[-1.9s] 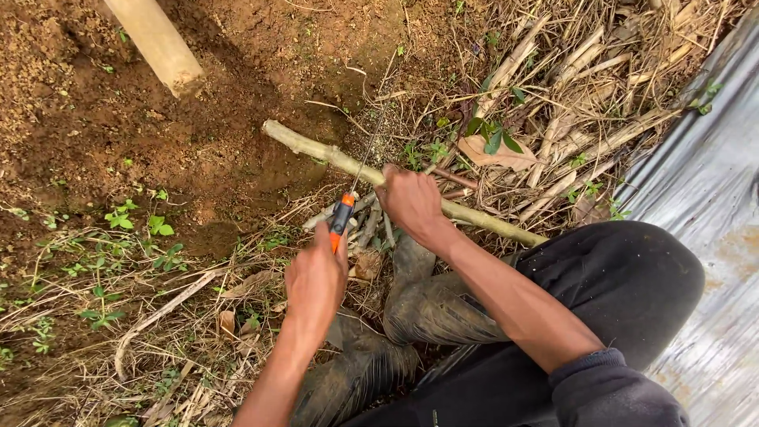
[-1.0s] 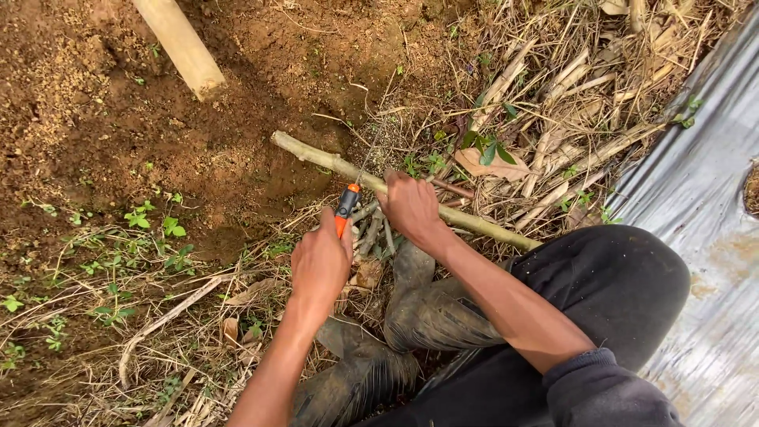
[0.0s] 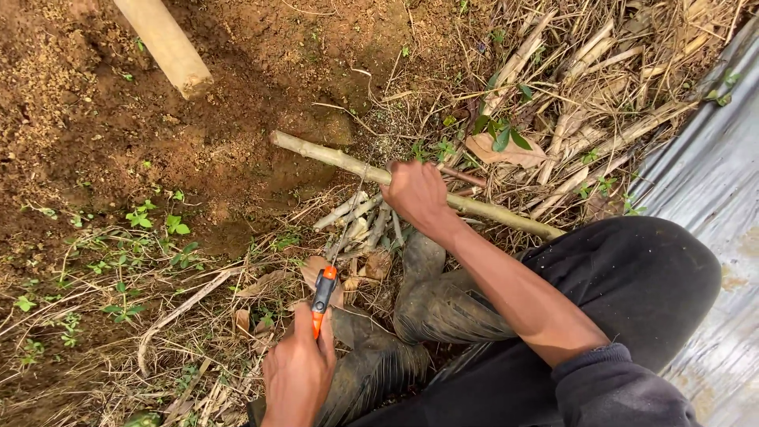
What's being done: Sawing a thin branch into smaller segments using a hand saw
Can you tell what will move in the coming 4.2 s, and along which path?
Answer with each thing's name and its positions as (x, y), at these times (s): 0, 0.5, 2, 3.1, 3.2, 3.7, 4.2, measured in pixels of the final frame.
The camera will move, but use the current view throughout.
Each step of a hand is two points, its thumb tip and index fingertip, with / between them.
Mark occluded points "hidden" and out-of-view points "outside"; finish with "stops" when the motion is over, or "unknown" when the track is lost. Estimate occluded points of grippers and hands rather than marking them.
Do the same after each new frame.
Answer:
hand saw with orange and black handle: (328, 278) (355, 198) (359, 207) (350, 219) (360, 191) (344, 248) (348, 230)
left hand: (324, 324)/(314, 327) (353, 234)/(345, 236) (353, 257)/(347, 271) (342, 275)/(344, 282) (347, 250)/(351, 259) (334, 314)/(334, 324) (349, 286)/(344, 301)
right hand: (402, 183)/(397, 186) (410, 184)/(396, 182) (385, 187)/(398, 184) (374, 176)/(406, 181) (375, 177)/(406, 182) (403, 165)/(401, 174) (405, 174)/(400, 180)

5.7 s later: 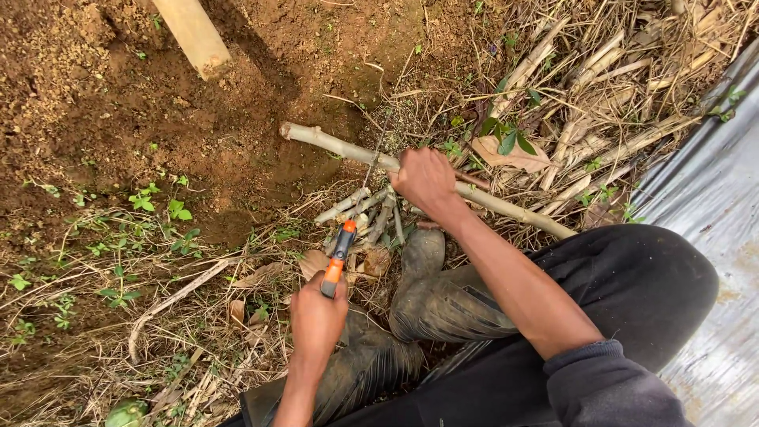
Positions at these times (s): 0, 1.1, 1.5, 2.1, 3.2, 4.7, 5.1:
hand saw with orange and black handle: (347, 231) (359, 205) (341, 262) (354, 223) (368, 181) (364, 201) (361, 210)
left hand: (345, 288)/(346, 301) (359, 263)/(355, 279) (327, 321)/(321, 312) (347, 281)/(345, 280) (364, 233)/(360, 238) (359, 253)/(354, 265) (360, 261)/(350, 263)

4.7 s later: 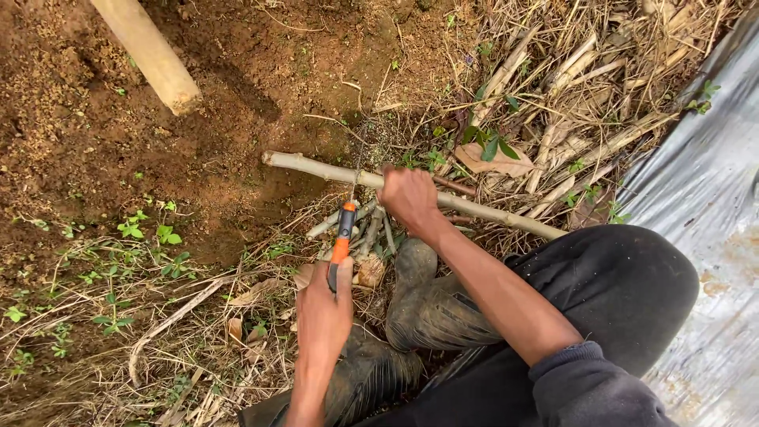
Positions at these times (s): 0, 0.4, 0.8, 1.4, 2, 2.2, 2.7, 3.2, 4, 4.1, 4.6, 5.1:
hand saw with orange and black handle: (349, 211) (348, 220) (351, 195) (349, 213) (359, 195) (359, 206) (309, 257) (309, 247) (323, 245) (328, 248) (345, 246) (346, 249)
long pale green branch: (414, 192) (416, 191) (413, 191) (416, 193) (424, 193) (471, 196) (450, 205) (419, 188) stops
short pale branch segment: hidden hidden hidden hidden (328, 167) (341, 199) stops
left hand: (345, 263)/(343, 274) (349, 271)/(340, 273) (347, 253)/(347, 257) (344, 271)/(348, 277) (352, 245)/(354, 254) (353, 263)/(357, 264) (314, 315)/(316, 318) (314, 301)/(314, 292) (331, 301)/(326, 301) (334, 302)/(330, 305) (347, 301)/(342, 299) (348, 305)/(341, 308)
right hand: (387, 180)/(391, 183) (400, 184)/(388, 176) (388, 180)/(392, 181) (377, 188)/(390, 181) (406, 185)/(405, 188) (411, 179)/(419, 176) (392, 190)/(404, 192) (358, 178)/(366, 158) (365, 175)/(383, 178) (362, 175)/(385, 183) (365, 173)/(387, 184) (366, 173)/(383, 179)

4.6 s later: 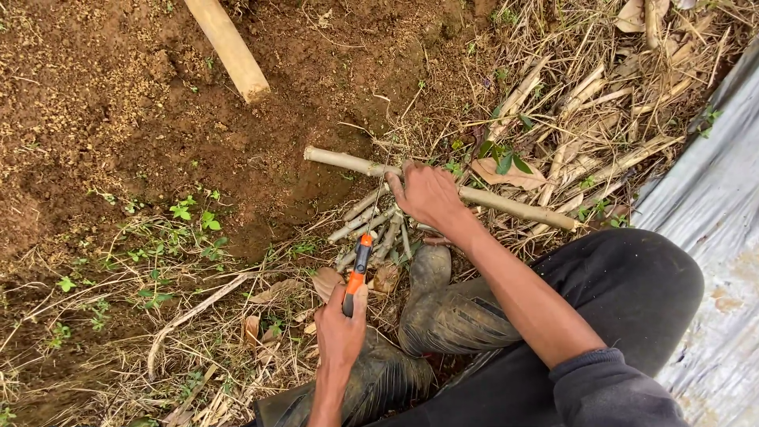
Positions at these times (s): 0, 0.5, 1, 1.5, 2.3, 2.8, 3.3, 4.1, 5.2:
hand saw with orange and black handle: (365, 243) (366, 247) (363, 252) (357, 254) (366, 217) (369, 205) (366, 196) (369, 188) (366, 196)
left hand: (365, 294)/(359, 294) (365, 299)/(358, 303) (360, 303)/(353, 310) (350, 304)/(348, 320) (356, 264)/(357, 276) (364, 254)/(357, 253) (358, 243)/(363, 267) (363, 240)/(374, 257) (361, 250)/(363, 268)
right hand: (389, 174)/(407, 188) (389, 175)/(404, 182) (387, 178)/(402, 189) (382, 188)/(405, 199) (405, 184)/(406, 188) (405, 186)/(407, 193) (396, 194)/(410, 193) (393, 182)/(423, 185) (393, 181)/(421, 191)

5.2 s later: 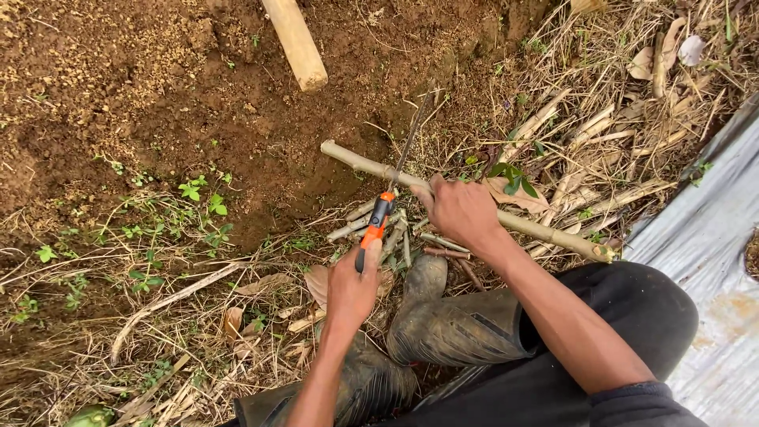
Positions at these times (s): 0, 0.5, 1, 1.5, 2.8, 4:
hand saw with orange and black handle: (385, 200) (374, 226) (384, 200) (368, 242) (307, 158) (382, 194)
long pale green branch: (467, 204) (467, 203) (468, 203) (464, 208) (441, 145) (486, 192)
left hand: (375, 254)/(373, 272) (367, 271)/(370, 287) (371, 255)/(380, 270) (357, 299)/(364, 309) (296, 204)/(306, 244) (376, 243)/(385, 268)
right hand: (416, 189)/(439, 201) (416, 186)/(435, 202) (418, 192)/(438, 195) (413, 192)/(432, 205) (353, 154)/(396, 158) (405, 183)/(431, 177)

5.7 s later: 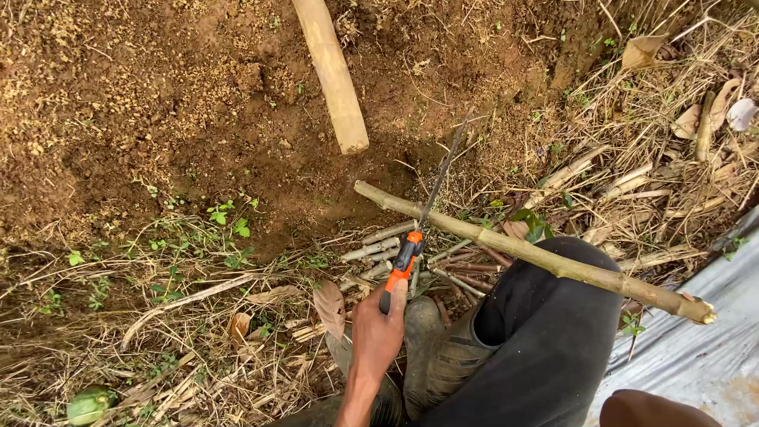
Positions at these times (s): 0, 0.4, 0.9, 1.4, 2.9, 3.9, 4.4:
hand saw with orange and black handle: (414, 240) (416, 242) (437, 230) (439, 228) (431, 262) (424, 275) (413, 280)
long pale green branch: (534, 254) (524, 255) (533, 246) (542, 235) (538, 230) (535, 233) (532, 249)
left hand: (403, 287)/(407, 298) (407, 287)/(409, 311) (431, 278)/(426, 301) (426, 274)/(426, 303) (421, 311)/(420, 329) (413, 325)/(410, 343) (397, 326)/(390, 343)
right hand: (696, 352)/(610, 283) (455, 259)/(468, 224) (458, 225)/(484, 225) (460, 221)/(489, 218) (457, 223)/(487, 211) (498, 214)/(492, 230) (451, 224)/(480, 224)

